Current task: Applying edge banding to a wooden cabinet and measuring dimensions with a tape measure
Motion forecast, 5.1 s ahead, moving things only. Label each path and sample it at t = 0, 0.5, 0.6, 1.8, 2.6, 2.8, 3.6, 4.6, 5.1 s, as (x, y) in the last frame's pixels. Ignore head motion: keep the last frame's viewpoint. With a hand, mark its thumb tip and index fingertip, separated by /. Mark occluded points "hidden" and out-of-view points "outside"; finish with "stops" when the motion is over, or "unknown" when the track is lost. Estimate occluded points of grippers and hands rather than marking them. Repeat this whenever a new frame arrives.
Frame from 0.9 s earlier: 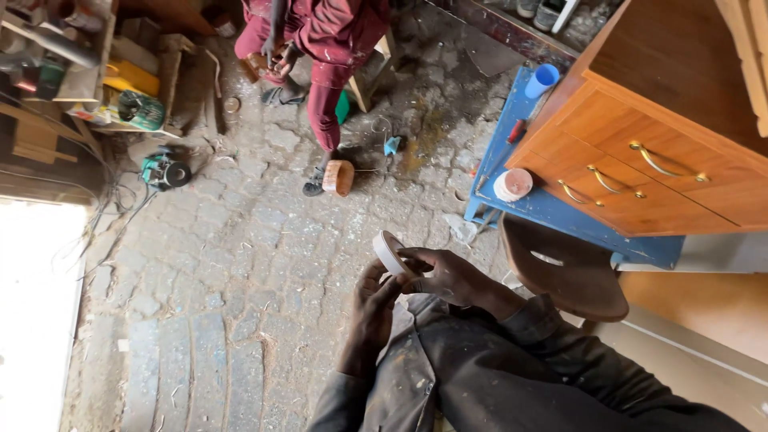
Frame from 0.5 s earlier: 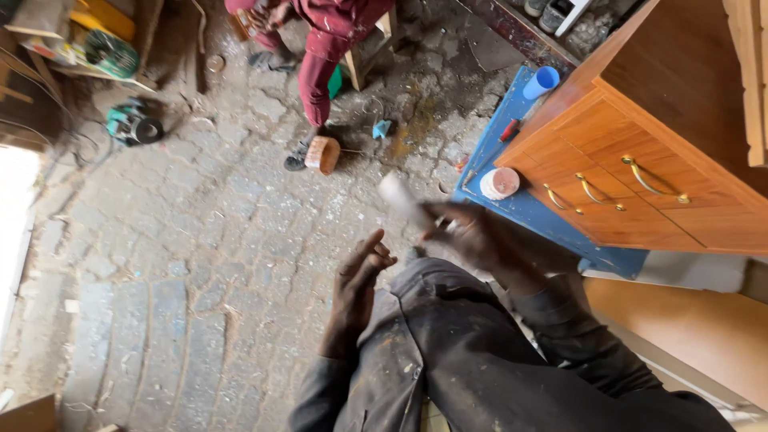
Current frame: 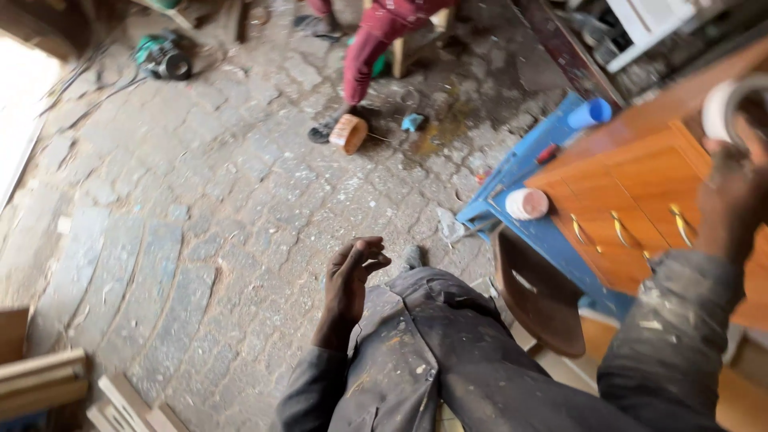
left hand: (363, 243)/(379, 243) (265, 260)/(264, 259) (241, 268)/(240, 268) outside outside outside outside outside outside
right hand: (716, 142)/(730, 119) (574, 112)/(588, 114) (482, 141)/(494, 142) outside (34, 98)/(45, 100) (5, 95)/(14, 97) outside outside outside

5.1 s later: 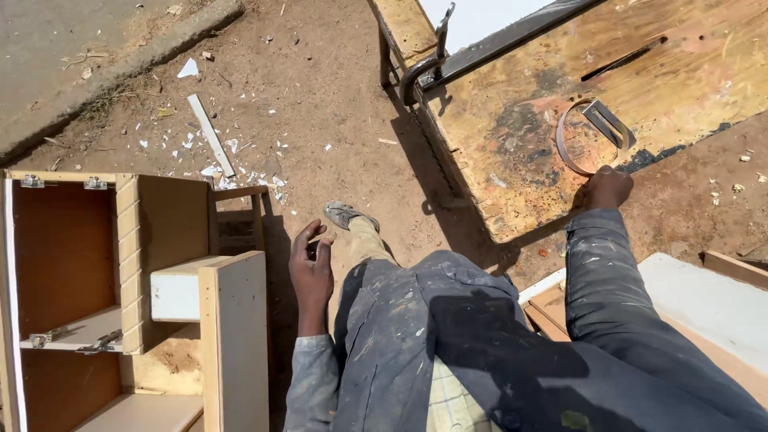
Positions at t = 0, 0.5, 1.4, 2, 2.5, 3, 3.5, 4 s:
curled white edge banding strip with yellow backing: (578, 168) (467, 104) outside outside outside outside outside outside
left hand: (325, 239)/(320, 222) (205, 131)/(203, 115) outside outside outside outside outside outside
right hand: (599, 171)/(602, 182) (482, 30)/(475, 28) outside outside outside outside outside outside

